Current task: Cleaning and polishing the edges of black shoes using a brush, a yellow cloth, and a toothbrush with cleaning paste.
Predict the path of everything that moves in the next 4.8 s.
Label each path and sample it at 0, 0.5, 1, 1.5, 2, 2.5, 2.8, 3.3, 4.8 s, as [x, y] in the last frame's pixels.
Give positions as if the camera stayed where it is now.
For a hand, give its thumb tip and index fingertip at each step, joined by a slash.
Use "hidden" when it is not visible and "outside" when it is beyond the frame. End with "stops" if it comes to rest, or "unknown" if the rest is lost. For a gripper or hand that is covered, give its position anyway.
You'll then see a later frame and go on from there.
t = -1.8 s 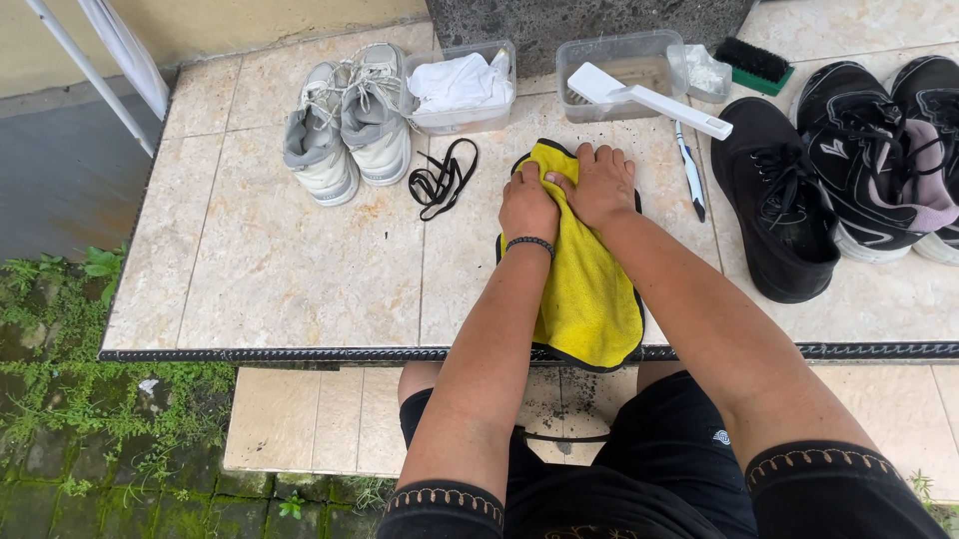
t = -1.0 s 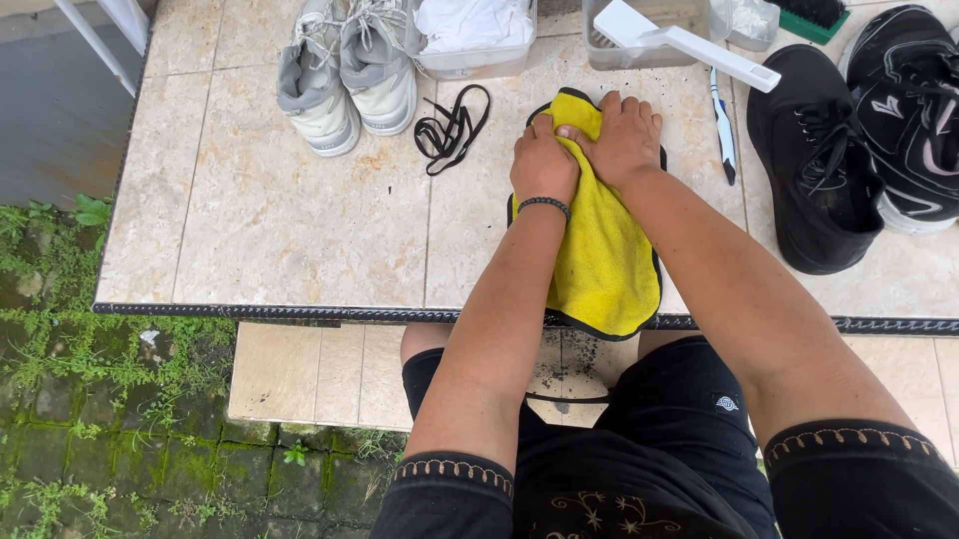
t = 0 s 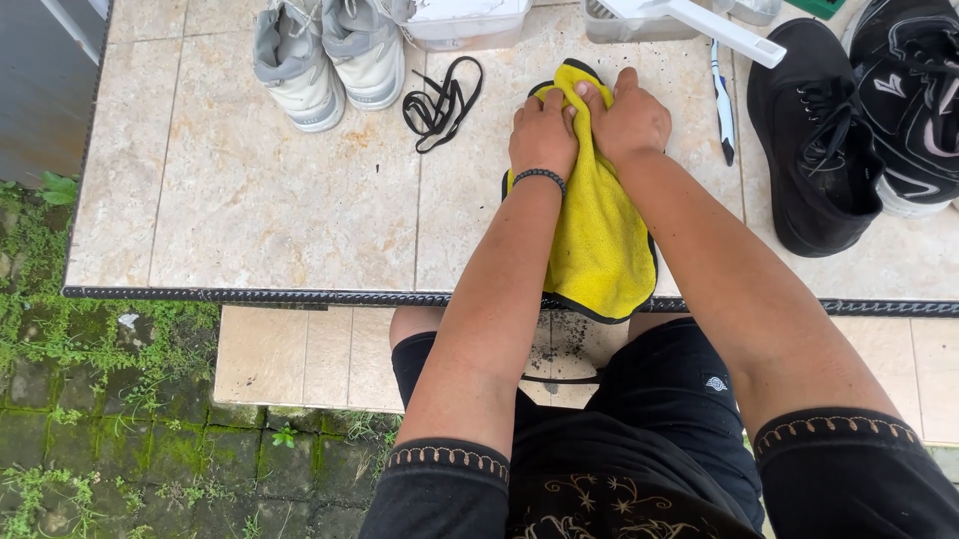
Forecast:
left hand: [567, 107]/[560, 99] [575, 107]/[566, 86] [565, 113]/[580, 95] [566, 134]/[560, 89] [560, 144]/[565, 94] [570, 139]/[577, 106] [560, 148]/[571, 107] [573, 137]/[572, 107] [550, 133]/[560, 111]
right hand: [582, 80]/[620, 94] [608, 80]/[618, 95] [599, 92]/[608, 96] [597, 91]/[609, 96] [586, 121]/[617, 103] [598, 97]/[606, 103] [583, 128]/[619, 110] [595, 97]/[613, 111] [582, 179]/[574, 140]

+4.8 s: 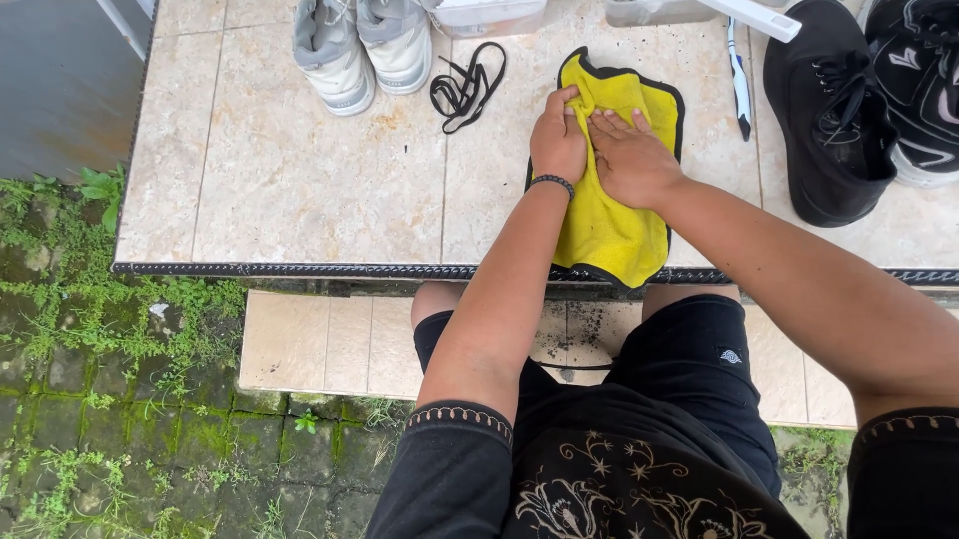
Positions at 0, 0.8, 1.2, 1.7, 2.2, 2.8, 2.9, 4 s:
left hand: [566, 112]/[576, 92] [575, 117]/[582, 92] [572, 108]/[577, 88] [571, 105]/[580, 89] [570, 107]/[580, 90] [571, 107]/[573, 87] [570, 108]/[559, 87] [576, 191]/[574, 151]
right hand: [597, 158]/[589, 121] [582, 138]/[596, 95] [590, 158]/[581, 128] [586, 149]/[588, 113] [586, 141]/[590, 95] [590, 156]/[582, 126] [596, 169]/[585, 141] [641, 161]/[655, 122]

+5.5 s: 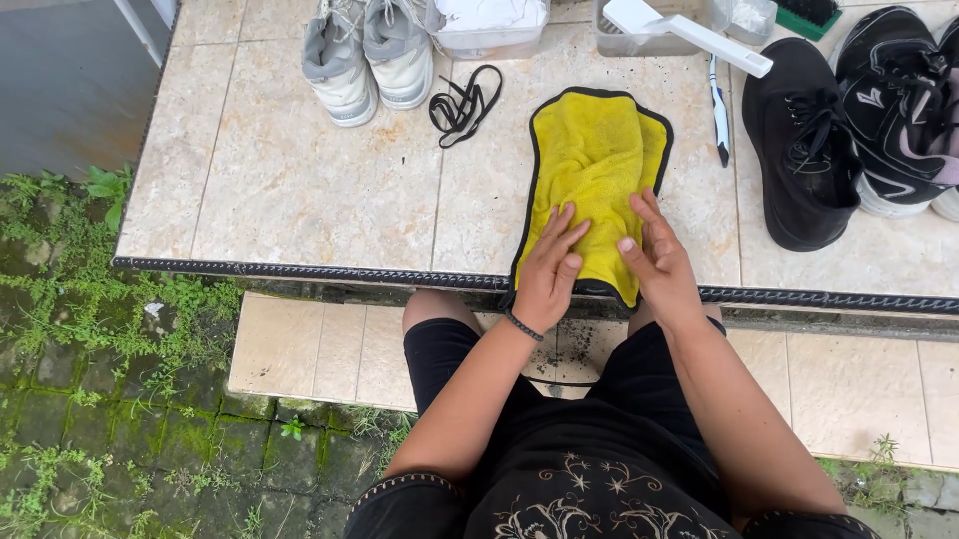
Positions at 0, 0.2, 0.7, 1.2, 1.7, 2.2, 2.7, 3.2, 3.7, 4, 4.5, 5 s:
left hand: [586, 265]/[589, 220] [610, 291]/[592, 230] [594, 284]/[581, 263] [594, 283]/[588, 275] [593, 278]/[598, 250] [590, 272]/[595, 249] [591, 258]/[592, 247] [599, 259]/[594, 256] [612, 264]/[600, 253] [587, 229]/[573, 212] [579, 212]/[558, 182] [589, 211]/[566, 178]
right hand: [621, 243]/[635, 195] [598, 283]/[623, 226] [620, 271]/[634, 258] [614, 273]/[629, 262] [610, 271]/[627, 252] [610, 279]/[633, 241] [614, 267]/[623, 248] [618, 249]/[618, 241] [618, 260]/[621, 242] [643, 232]/[649, 211] [630, 212]/[630, 186] [613, 195]/[617, 170]

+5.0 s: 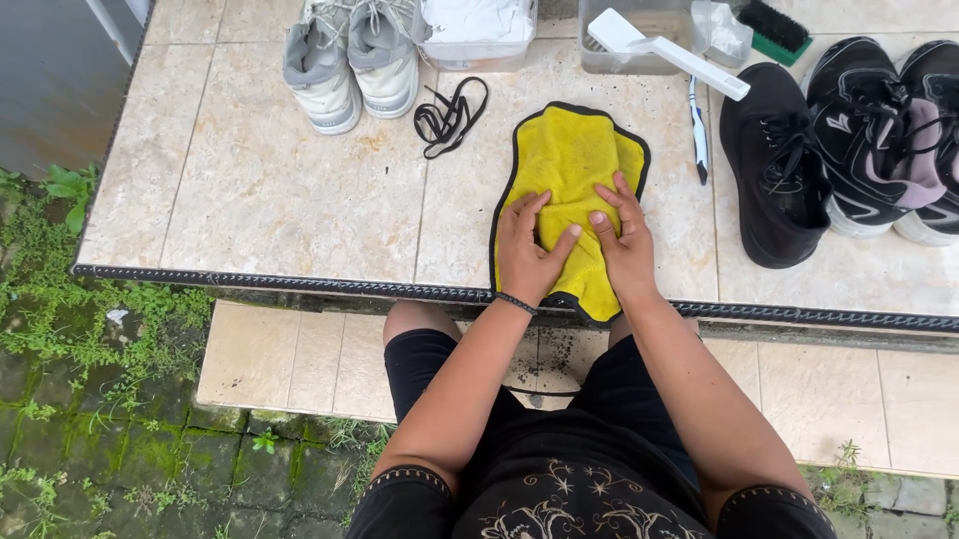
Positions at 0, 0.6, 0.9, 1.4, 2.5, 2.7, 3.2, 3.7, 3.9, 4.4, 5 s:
yellow cloth with black trim: [571, 205] [567, 205] [566, 204] [563, 205] [587, 205] [651, 183] [627, 220] [706, 193] [660, 210] [640, 105] [519, 213]
black canvas shoe without lace: hidden hidden hidden hidden [557, 168] [560, 197] [563, 202] [579, 203] [581, 200] [464, 147] [424, 149]
left hand: [571, 227]/[548, 194] [565, 222]/[546, 191] [551, 205]/[541, 187] [549, 184]/[532, 162] [604, 294]/[582, 252] [608, 303]/[568, 257] [590, 304]/[563, 246] [601, 294]/[591, 251] [602, 280]/[582, 276] [456, 235]/[436, 255] [407, 252]/[382, 270]
right hand: [595, 212]/[598, 187] [599, 212]/[616, 181] [582, 192]/[615, 163] [580, 162]/[607, 133] [639, 126]/[631, 129] [723, 106]/[746, 114] [707, 166]/[709, 172] [745, 180]/[757, 172] [644, 245]/[668, 195] [617, 146]/[644, 104] [511, 181]/[500, 147]

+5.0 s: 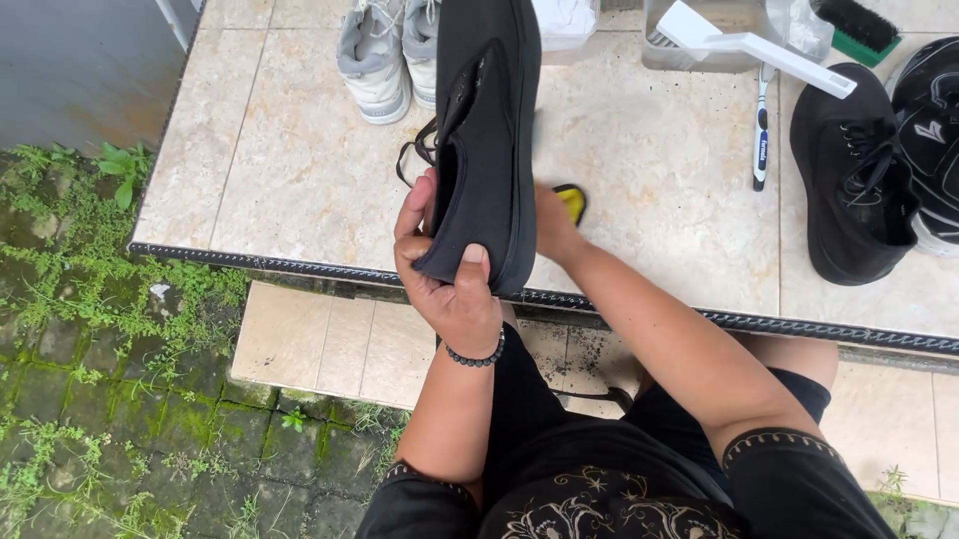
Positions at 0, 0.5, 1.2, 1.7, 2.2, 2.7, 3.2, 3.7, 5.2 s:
yellow cloth with black trim: [568, 204] [653, 127] [650, 150] [619, 219] [721, 185] [635, 183] [663, 177] [663, 158] [661, 128]
black canvas shoe without lace: [487, 135] [551, 137] [570, 158] [570, 158] [570, 158] [572, 162] [597, 153] [601, 150] [603, 139]
black shoelace: [417, 153] [417, 153] [406, 172] [513, 67] [519, 90] [503, 100] stops
left hand: [472, 240]/[445, 256] [541, 218]/[523, 227] [408, 168]/[408, 169] [500, 67]/[510, 46] [528, 104]/[505, 61] [577, 165]/[566, 133] [580, 122]/[572, 139] [565, 114]/[562, 132] [580, 84]/[577, 57]
right hand: [563, 171]/[554, 135] [678, 123]/[691, 105] [643, 186]/[651, 156] [629, 223]/[616, 209] [764, 146]/[759, 147] [639, 149]/[639, 132] [662, 128]/[666, 129] [675, 103]/[671, 141] [656, 96]/[652, 85]

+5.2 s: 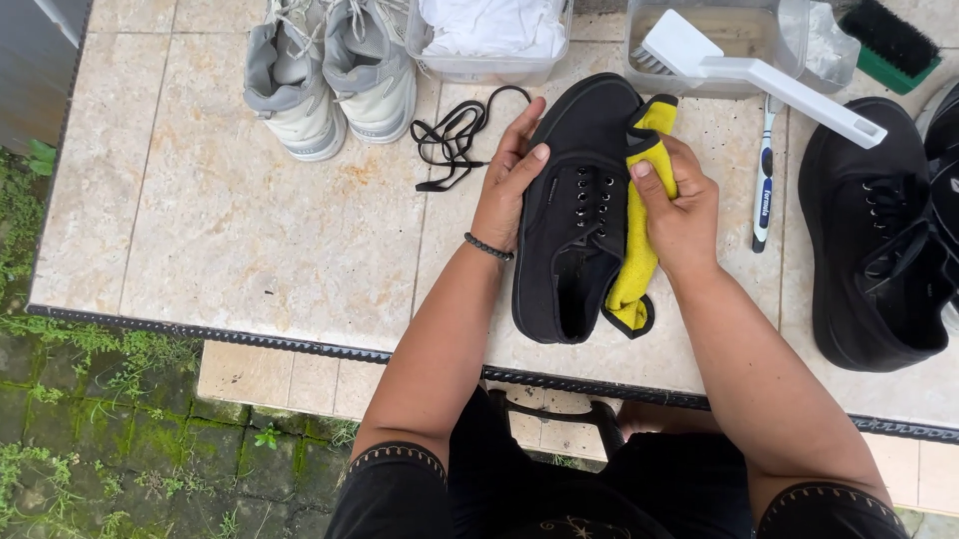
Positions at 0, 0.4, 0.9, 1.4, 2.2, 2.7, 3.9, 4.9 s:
black canvas shoe without lace: [574, 207] [582, 221] [579, 224] [550, 209] [550, 216] [552, 213] [548, 219] [572, 220]
white and blue toothbrush: [766, 177] [766, 177] [766, 177] [766, 177] [753, 163] [739, 87] [760, 29] [679, 85]
left hand: [545, 144]/[541, 105] [539, 144]/[562, 120] [545, 130]/[583, 113] [498, 130]/[565, 125] [500, 132]/[564, 134] [505, 135]/[567, 131] [510, 134]/[567, 133] [550, 166]/[565, 123]
right hand: [637, 163]/[633, 147] [655, 155]/[657, 148] [630, 181]/[632, 163] [633, 178]/[634, 158] [747, 217]/[762, 183] [737, 123]/[752, 97] [769, 76]/[764, 56] [702, 119]/[707, 84]

